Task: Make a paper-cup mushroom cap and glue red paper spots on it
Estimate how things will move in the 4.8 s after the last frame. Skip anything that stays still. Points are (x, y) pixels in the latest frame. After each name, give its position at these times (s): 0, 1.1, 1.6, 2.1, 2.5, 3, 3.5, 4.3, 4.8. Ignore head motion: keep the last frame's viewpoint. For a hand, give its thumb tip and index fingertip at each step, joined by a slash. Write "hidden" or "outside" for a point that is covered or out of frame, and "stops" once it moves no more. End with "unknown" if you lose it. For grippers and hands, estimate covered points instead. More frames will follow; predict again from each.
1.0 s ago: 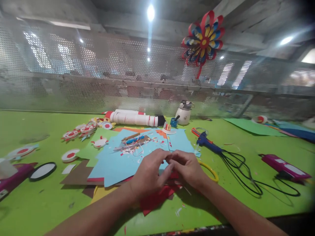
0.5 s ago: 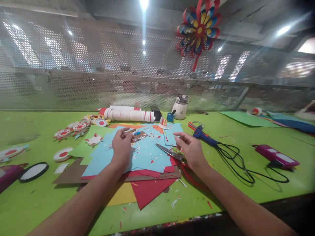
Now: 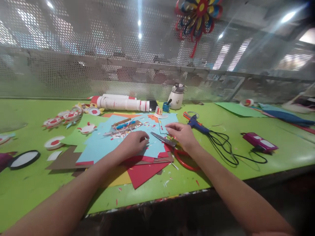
miniature paper cake: (159, 113) (159, 113) (159, 113) (158, 112) (156, 111) (154, 115) (153, 119) (175, 114) (172, 114)
left hand: (147, 141)/(150, 142) (163, 159)/(159, 165) (163, 159)/(160, 164) (163, 158)/(160, 163) (163, 158)/(160, 164) (161, 159)/(160, 163) (163, 159)/(159, 164) (163, 160)/(158, 165) (150, 147)/(149, 152)
right hand: (166, 129)/(165, 128) (178, 108)/(178, 115) (164, 107)/(164, 106) unknown

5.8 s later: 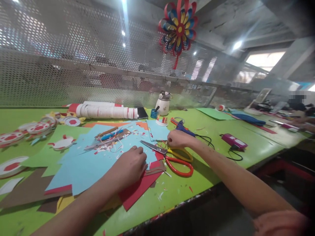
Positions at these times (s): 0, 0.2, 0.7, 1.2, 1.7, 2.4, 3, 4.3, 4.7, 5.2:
left hand: (146, 163)/(143, 166) (146, 163)/(143, 166) (147, 164)/(144, 166) (146, 164)/(144, 166) (146, 163)/(143, 166) (145, 148)/(149, 145) (140, 139)/(143, 148) (140, 140)/(138, 146) (145, 143)/(143, 149) (145, 142)/(143, 148)
right hand: (167, 144)/(169, 144) (173, 143)/(173, 146) (162, 125)/(166, 127) (153, 122)/(155, 122) (170, 144)/(170, 146) (151, 151)/(155, 155) (150, 142)/(153, 151) (152, 145)/(154, 148) (146, 153)/(151, 163) (147, 159)/(151, 168)

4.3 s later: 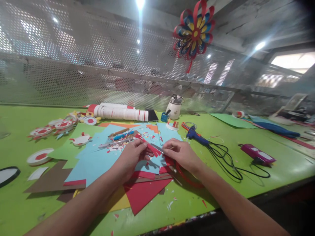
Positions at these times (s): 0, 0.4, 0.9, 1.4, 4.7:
red paper strip: (149, 146) (150, 145) (153, 148) (158, 144) (165, 149)
left hand: (151, 142)/(149, 148) (156, 145)/(154, 152) (157, 145)/(154, 151) (154, 143)/(153, 147) (161, 169)/(158, 173)
right hand: (163, 149)/(164, 152) (157, 156)/(161, 167) (158, 163)/(162, 172) (162, 156)/(164, 164) unknown

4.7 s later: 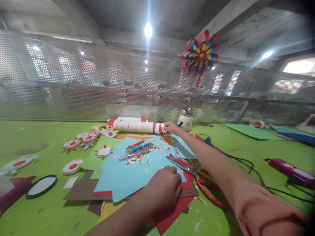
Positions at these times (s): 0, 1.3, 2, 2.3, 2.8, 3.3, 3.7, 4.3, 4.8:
scissors with red and yellow handles: (198, 177) (198, 177) (198, 177) (198, 177) (198, 177) (198, 177) (201, 178) (203, 173) (208, 182)
red and white paper cup: hidden (172, 143) (178, 152) (182, 159) (180, 164) (163, 142) (152, 134) (150, 130) (147, 129)
left hand: (182, 185)/(179, 189) (171, 148)/(171, 151) (175, 163)/(178, 155) (177, 155)/(181, 159) (183, 164)/(182, 166) (165, 142)/(162, 142) (155, 134)/(153, 131) (153, 133)/(149, 133) (143, 131)/(144, 124)

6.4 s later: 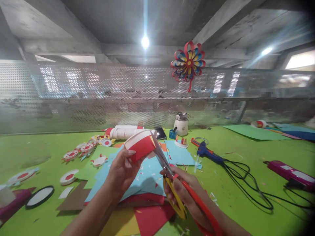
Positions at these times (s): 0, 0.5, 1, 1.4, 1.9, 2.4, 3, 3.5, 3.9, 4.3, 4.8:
scissors with red and yellow handles: (177, 184) (177, 184) (177, 186) (174, 187) (174, 188) (174, 189) (175, 188) (190, 194) (182, 189) (175, 185) (175, 184)
red and white paper cup: (140, 146) (141, 147) (141, 147) (141, 147) (141, 146) (142, 147) (145, 144) (146, 158) (147, 161) (145, 146) (149, 143)
left hand: (135, 150)/(135, 141) (136, 151)/(135, 137) (136, 151)/(136, 137) (137, 151)/(136, 136) (137, 152)/(137, 137) (137, 151)/(135, 148) (142, 145)/(142, 141) (144, 153)/(150, 146) (144, 154)/(147, 148) (136, 143)/(137, 148) (143, 144)/(146, 147)
right hand: (172, 180)/(162, 177) (170, 180)/(161, 176) (172, 179)/(162, 177) (170, 179)/(160, 180) (173, 177)/(160, 182) (171, 175)/(161, 182) (179, 168)/(163, 183) (193, 179)/(176, 194) unknown

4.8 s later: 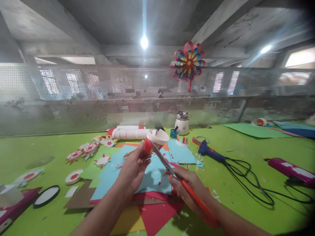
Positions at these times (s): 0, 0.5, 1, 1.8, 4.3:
red and white paper cup: (152, 142) (148, 143) (144, 142) (145, 144) (148, 148)
left hand: (145, 143)/(149, 146) (140, 142)/(141, 140) (138, 140)/(139, 139) (142, 141)/(143, 142) (146, 144)/(149, 145)
right hand: (169, 179)/(166, 184) (168, 182)/(162, 183) (176, 169)/(165, 181) (177, 173)/(167, 181) unknown

